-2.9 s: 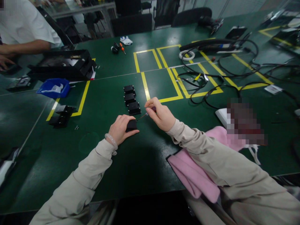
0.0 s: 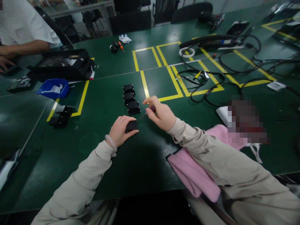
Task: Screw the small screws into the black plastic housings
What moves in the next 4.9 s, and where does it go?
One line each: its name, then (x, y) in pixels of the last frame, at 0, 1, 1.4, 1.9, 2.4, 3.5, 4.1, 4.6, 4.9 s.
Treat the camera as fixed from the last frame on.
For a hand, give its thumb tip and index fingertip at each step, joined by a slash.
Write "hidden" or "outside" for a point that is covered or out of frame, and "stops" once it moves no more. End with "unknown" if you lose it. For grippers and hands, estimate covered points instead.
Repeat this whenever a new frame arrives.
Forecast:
right hand: (146, 109)/(143, 104) (147, 111)/(142, 104) (144, 113)/(142, 109) (144, 109)/(149, 113) (146, 111)/(145, 110) stops

